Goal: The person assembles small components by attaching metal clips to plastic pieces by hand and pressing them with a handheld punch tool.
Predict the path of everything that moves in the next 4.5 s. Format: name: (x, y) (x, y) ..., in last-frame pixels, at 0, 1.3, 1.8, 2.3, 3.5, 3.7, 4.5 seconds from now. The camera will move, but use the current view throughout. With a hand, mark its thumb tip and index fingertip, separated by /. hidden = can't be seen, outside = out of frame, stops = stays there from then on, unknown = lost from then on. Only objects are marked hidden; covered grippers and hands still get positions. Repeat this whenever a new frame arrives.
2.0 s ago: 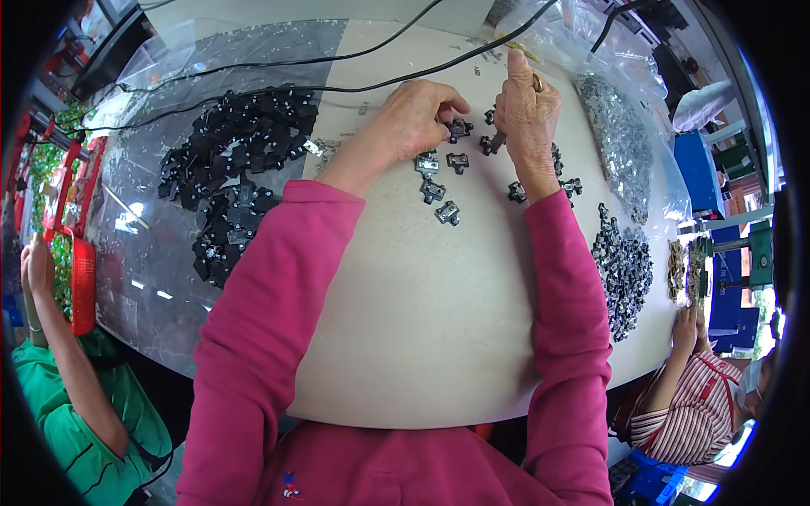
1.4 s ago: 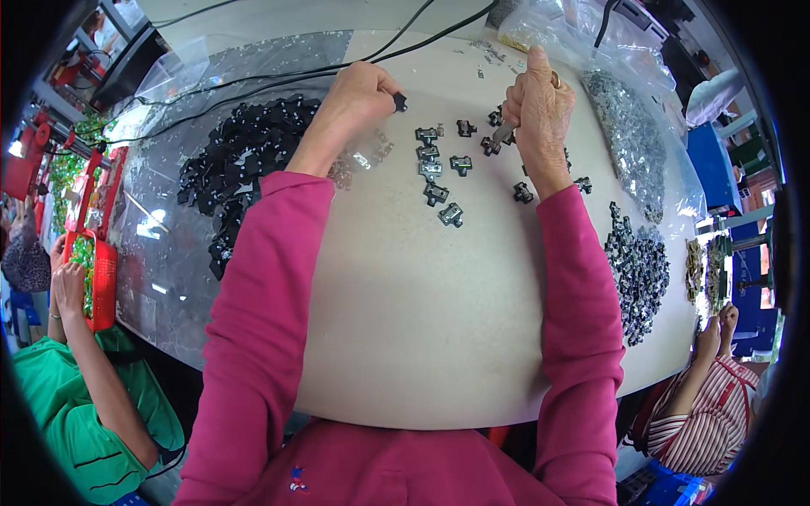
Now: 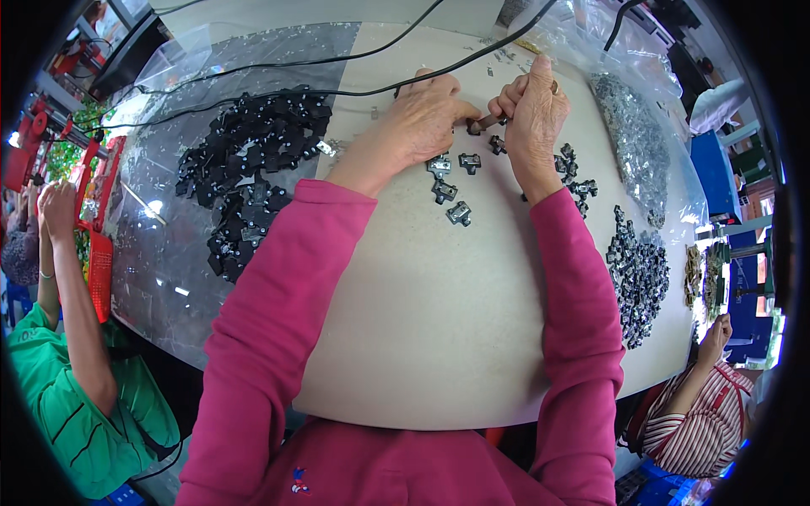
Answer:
flat metal wrench used as punch: (489, 121) (503, 124) (509, 123) (507, 126) (505, 131) (499, 130) (469, 128)
black piece with metal clip: (475, 126) (492, 131) hidden hidden hidden hidden hidden
left hand: (445, 116)/(468, 117) (454, 125)/(487, 122) (462, 120)/(478, 117) (477, 141)/(483, 119) (478, 145)/(488, 125) (470, 129)/(479, 117) (436, 137)/(446, 128)
right hand: (547, 53)/(527, 92) (543, 49)/(531, 86) (552, 48)/(543, 87) (548, 44)/(538, 87) (550, 50)/(538, 89) (554, 51)/(542, 92) (522, 43)/(510, 90)

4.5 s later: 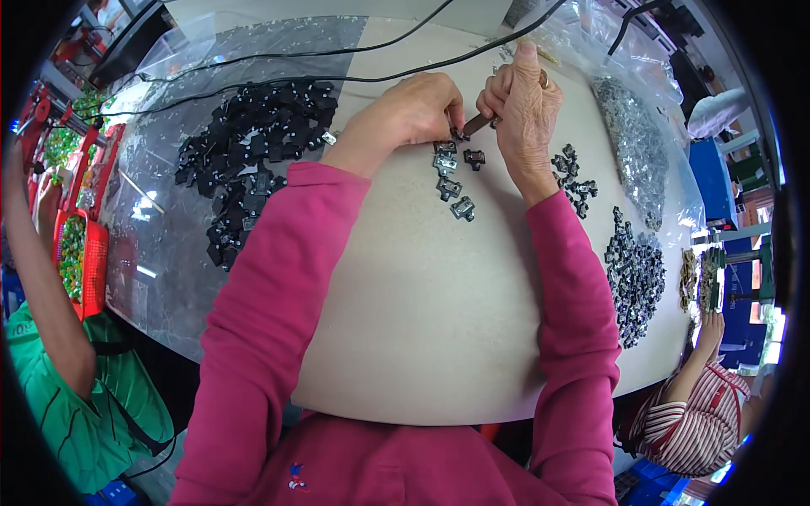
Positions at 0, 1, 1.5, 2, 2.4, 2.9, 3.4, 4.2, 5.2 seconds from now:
flat metal wrench used as punch: (476, 124) (476, 128) (457, 144) (488, 147) (488, 152) (460, 171) (485, 154) stops
left hand: (440, 133)/(450, 124) (434, 142)/(441, 129) (438, 147)/(440, 135) (436, 152)/(441, 134) (439, 156)/(442, 135) (436, 155)/(440, 139) (447, 157)/(445, 137) stops
right hand: (531, 43)/(517, 88) (540, 44)/(525, 96) (490, 52)/(495, 111) (519, 56)/(523, 116) (512, 63)/(516, 120) (492, 65)/(500, 131) (516, 61)/(520, 120) stops

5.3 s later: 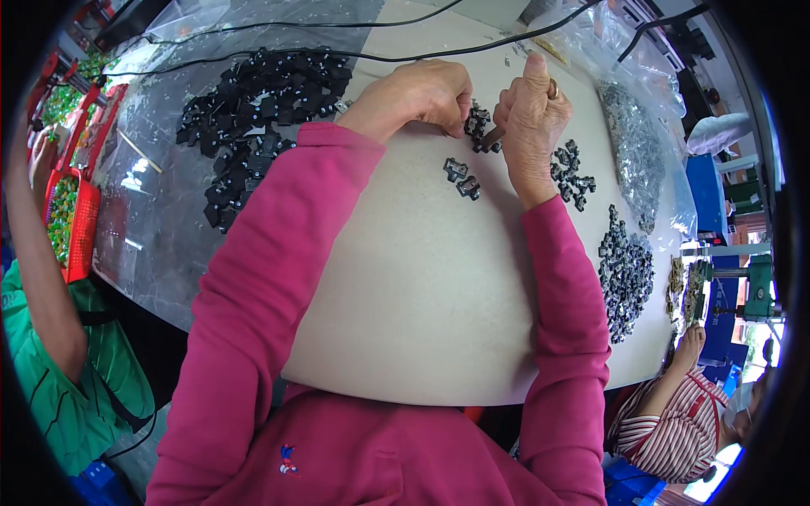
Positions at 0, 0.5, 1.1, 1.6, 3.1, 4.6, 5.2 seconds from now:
flat metal wrench used as punch: (492, 137) (459, 160) (480, 169) (485, 184) (489, 254) (521, 281) (521, 281)
black plastic piece: hidden hidden hidden hidden (431, 67) (451, 122) hidden
left hand: (451, 135)/(450, 118) (449, 132)/(453, 118) (450, 133)/(452, 122) (451, 134)/(451, 121) (420, 55)/(437, 47) (458, 111)/(466, 101) (532, 191)/(528, 173)
right hand: (540, 54)/(535, 107) (510, 63)/(505, 128) (548, 76)/(536, 141) (545, 86)/(538, 143) (478, 249)/(487, 225) (531, 127)/(535, 116) (567, 153)/(572, 138)

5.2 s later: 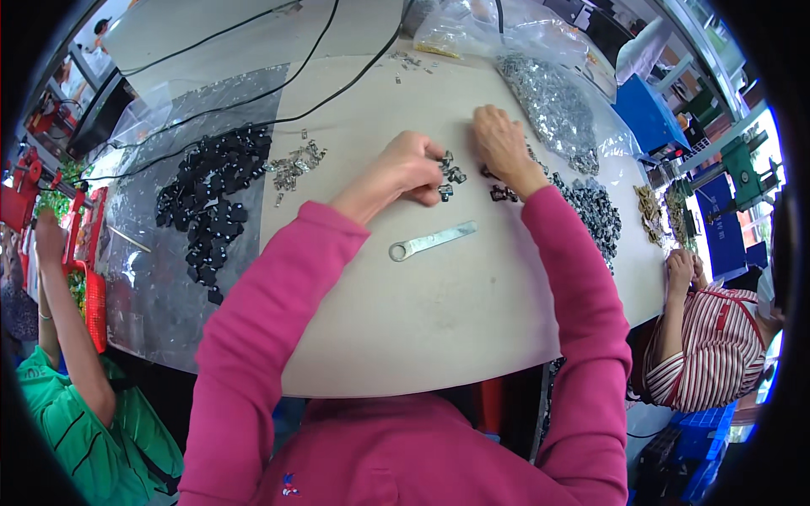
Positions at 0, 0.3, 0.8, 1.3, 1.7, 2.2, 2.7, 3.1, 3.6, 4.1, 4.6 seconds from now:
black plastic piece: hidden hidden hidden (364, 185) (370, 189) (359, 180) (372, 191) (376, 185) (372, 191) stops
small metal clip: hidden hidden hidden hidden hidden hidden hidden (400, 163) (395, 172) (384, 187) (387, 185)
left hand: (442, 178)/(441, 165) (493, 181)/(495, 166) (385, 179)/(386, 164) (371, 195)/(367, 175) (369, 198)/(368, 179) (366, 188)/(369, 179) (373, 193)/(380, 180) (371, 181)/(377, 173) (373, 190)/(379, 177) (377, 191)/(381, 184) (380, 197)/(384, 182)
right hand: (483, 135)/(481, 120) (523, 146)/(530, 143) (395, 170)/(406, 174) (386, 193)/(394, 190) (388, 194)/(394, 188) (391, 193)/(397, 186) (388, 201)/(394, 193) (402, 172)/(404, 175) (402, 178)/(401, 178) (393, 195)/(393, 195) (398, 192)/(401, 184)

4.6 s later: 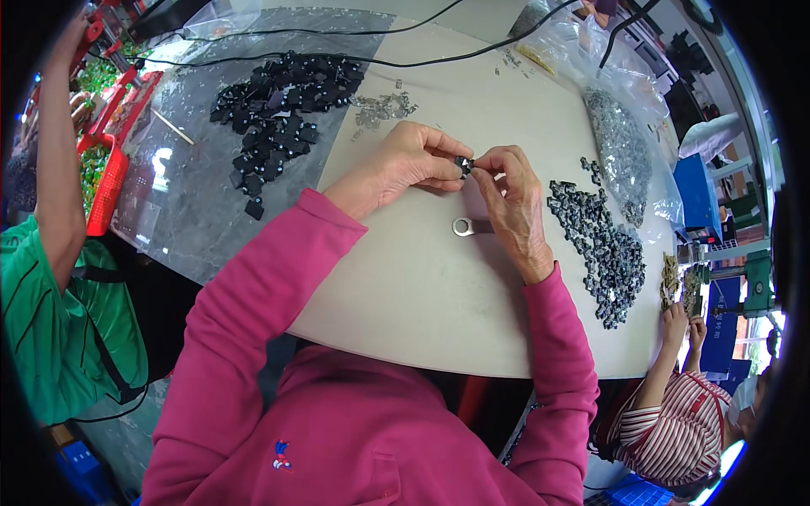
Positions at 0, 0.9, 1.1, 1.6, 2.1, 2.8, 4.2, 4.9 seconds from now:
black plastic piece: (464, 164) (462, 167) (463, 168) (485, 175) (486, 172) stops
black plastic piece: hidden hidden hidden hidden hidden hidden (274, 209) (297, 198)
left hand: (461, 169)/(466, 158) (458, 166)/(463, 160) (457, 165)/(462, 157) (411, 125)/(417, 120) (384, 87)/(387, 81) (248, 214)/(263, 198) (267, 214)/(261, 201) (295, 205)/(290, 195)
right hand: (477, 172)/(483, 166) (476, 174)/(479, 168) (476, 174)/(475, 175) (493, 172)/(497, 179) (471, 153)/(445, 128) (295, 325)/(279, 288) (400, 110)/(396, 102) (387, 118)/(390, 111)

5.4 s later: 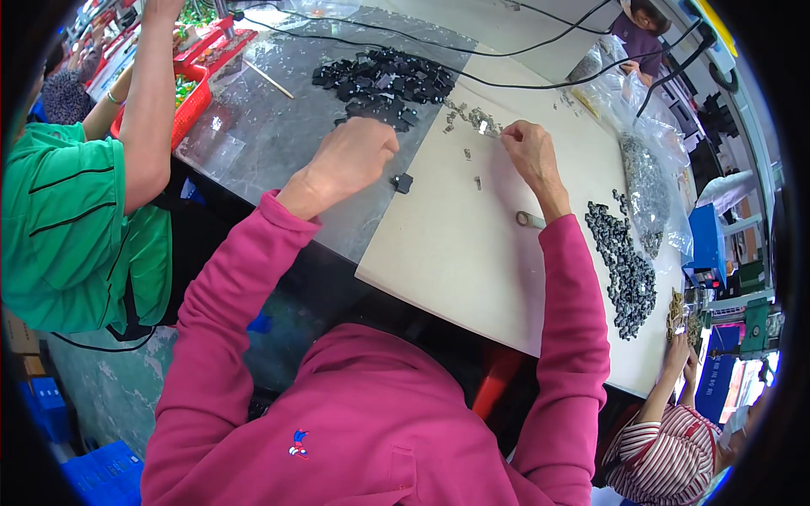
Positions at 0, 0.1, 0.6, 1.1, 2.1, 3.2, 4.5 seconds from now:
black plastic piece: (402, 183) (402, 183) (402, 183) (420, 169) (492, 155) (484, 159) (552, 145)
small metal clip: (467, 153) (467, 153) (470, 155) (472, 146) (494, 155) (483, 155) hidden
left hand: (384, 150)/(385, 150) (380, 149)/(381, 147) (382, 166)/(387, 160) (410, 173)/(421, 162) (488, 158)/(494, 148) (480, 153)/(484, 149) (479, 137)/(481, 133)
right hand: (501, 136)/(502, 136) (502, 144)/(502, 143) (475, 149)/(473, 142) (479, 148)/(481, 152) (500, 165)/(509, 166) (494, 170)/(502, 170) (562, 146)/(559, 155)

